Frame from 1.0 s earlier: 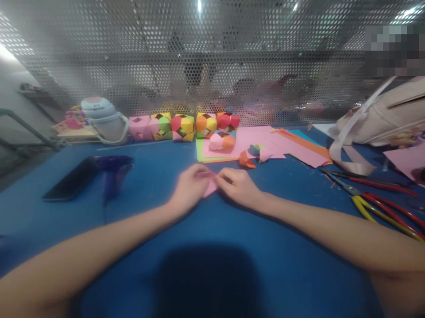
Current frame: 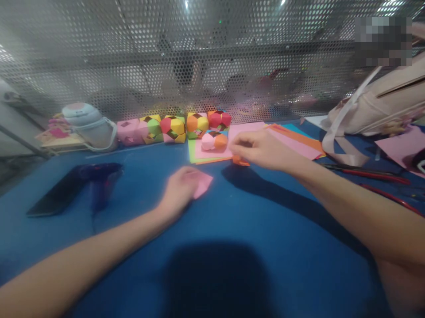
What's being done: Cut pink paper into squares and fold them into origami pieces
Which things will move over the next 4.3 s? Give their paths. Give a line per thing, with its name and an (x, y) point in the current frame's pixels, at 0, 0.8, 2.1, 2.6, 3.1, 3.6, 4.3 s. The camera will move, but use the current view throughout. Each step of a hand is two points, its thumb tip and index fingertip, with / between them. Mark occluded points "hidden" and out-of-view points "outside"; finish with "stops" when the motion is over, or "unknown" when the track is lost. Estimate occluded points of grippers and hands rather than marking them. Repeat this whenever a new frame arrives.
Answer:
orange folded paper piece: (240, 160) (240, 159) (209, 182) (206, 177) (205, 183) (206, 181) (220, 157)
left hand: (195, 186)/(200, 176) (198, 186)/(202, 177) (205, 177)/(209, 168) (218, 186)/(218, 171) (208, 183)/(206, 173) (213, 176)/(211, 170) (202, 172)/(201, 172)
right hand: (233, 151)/(233, 158) (242, 153)/(227, 155) (212, 172)/(218, 175) (212, 171)/(219, 176) (210, 175)/(216, 180) (212, 172)/(216, 176) (226, 157)/(229, 159)

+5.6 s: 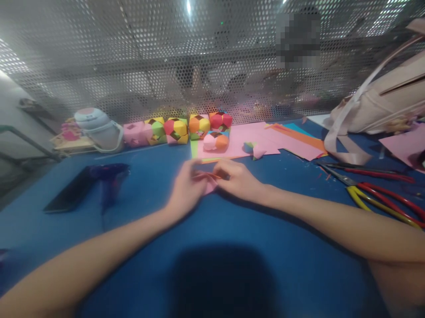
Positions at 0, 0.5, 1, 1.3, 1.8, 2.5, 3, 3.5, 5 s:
orange folded paper piece: (207, 176) (204, 181) (201, 187) hidden hidden hidden hidden (207, 193) (213, 187)
left hand: (205, 181)/(205, 165) (208, 177)/(207, 172) (208, 167)/(213, 167) (210, 180)/(209, 170) (206, 178)/(202, 175) (208, 182)/(207, 182) (209, 181)/(210, 179) (203, 178)/(203, 179) (205, 172)/(204, 172)

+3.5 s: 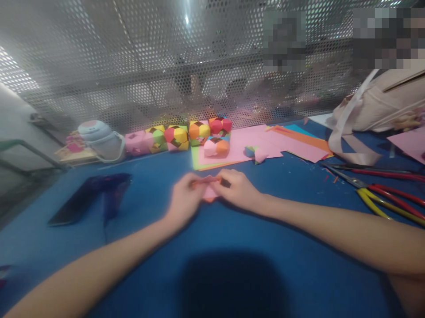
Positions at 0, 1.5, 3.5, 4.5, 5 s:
pink folded paper piece: (210, 191) (209, 189) (214, 193) (214, 187) (219, 194)
orange folded paper piece: (210, 201) (215, 195) (223, 196) hidden hidden
left hand: (205, 185)/(205, 186) (207, 180)/(205, 179) (213, 184)/(214, 185) (215, 187)/(217, 190) (214, 189)/(221, 189)

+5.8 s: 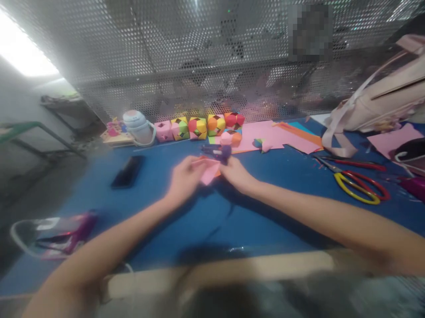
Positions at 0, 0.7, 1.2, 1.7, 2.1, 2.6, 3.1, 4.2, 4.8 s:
pink folded paper piece: (209, 171) (221, 176) (222, 176) (223, 172) (225, 171) (225, 171) (225, 172) (224, 168) (236, 174)
orange folded paper piece: hidden hidden hidden hidden hidden hidden hidden (226, 160) (245, 177)
dark blue glue gun: (220, 153) (241, 173) (240, 173) (242, 171) (244, 170) (244, 170) (244, 170) (249, 167) (253, 157)
left hand: (207, 164)/(207, 163) (222, 170)/(222, 172) (223, 171)/(223, 173) (224, 169)/(224, 171) (225, 168)/(223, 171) (225, 168)/(225, 171) (226, 168)/(224, 171) (224, 165)/(223, 166) (237, 167)/(234, 171)
right hand: (215, 164)/(210, 164) (241, 180)/(242, 181) (242, 180)/(240, 180) (245, 177)/(243, 179) (245, 177)/(245, 179) (246, 177)/(247, 179) (245, 176)/(246, 179) (249, 172)/(248, 175) (263, 164)/(268, 171)

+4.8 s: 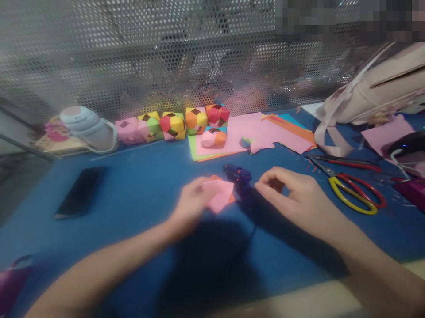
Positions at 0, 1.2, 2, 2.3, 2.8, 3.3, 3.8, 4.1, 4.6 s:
pink folded paper piece: (220, 194) (231, 220) (231, 226) (228, 204) (230, 208) (225, 203) (210, 186) (208, 185) (210, 190)
orange folded paper piece: (230, 199) (248, 227) (241, 205) (239, 199) (237, 221) (232, 214) (218, 193) (216, 191) (217, 195)
dark blue glue gun: (239, 177) (239, 177) (239, 177) (239, 177) (239, 177) (239, 177) (238, 177) (241, 184) (233, 192)
left hand: (220, 187)/(217, 189) (225, 200)/(225, 207) (225, 210)/(223, 217) (219, 203)/(214, 200) (226, 207)/(217, 204) (224, 200)/(224, 198) (210, 186)/(210, 181) (209, 187)/(212, 182) (211, 186)/(214, 185)
right hand: (252, 186)/(259, 193) (241, 205)/(234, 213) (234, 206)/(233, 218) (235, 201)/(236, 202) (232, 203)/(233, 204) (247, 195)/(247, 197) (237, 188)/(235, 182) (237, 192)/(236, 192) (233, 198)/(235, 201)

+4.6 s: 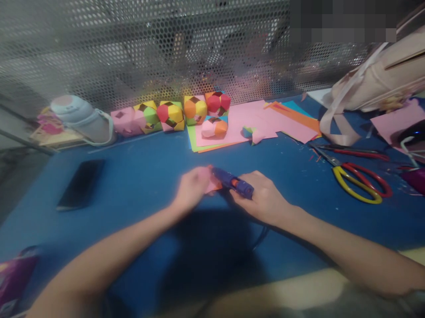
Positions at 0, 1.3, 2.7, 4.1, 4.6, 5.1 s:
pink folded paper piece: (210, 181) (209, 177) (228, 206) (225, 197) (222, 194) (210, 179)
orange folded paper piece: (217, 186) (217, 180) (241, 217) (238, 191) (224, 181) (214, 186)
dark blue glue gun: (234, 183) (239, 180) (242, 170) stops
left hand: (211, 178)/(214, 177) (210, 177)/(212, 173) (222, 191)/(224, 195) (218, 189)/(217, 195) (224, 185)/(222, 187) (210, 172)/(209, 173)
right hand: (233, 189)/(236, 192) (237, 186)/(242, 191) (234, 195)/(233, 196) (238, 195)/(241, 200) (261, 181)/(258, 176) (241, 182)/(238, 178)

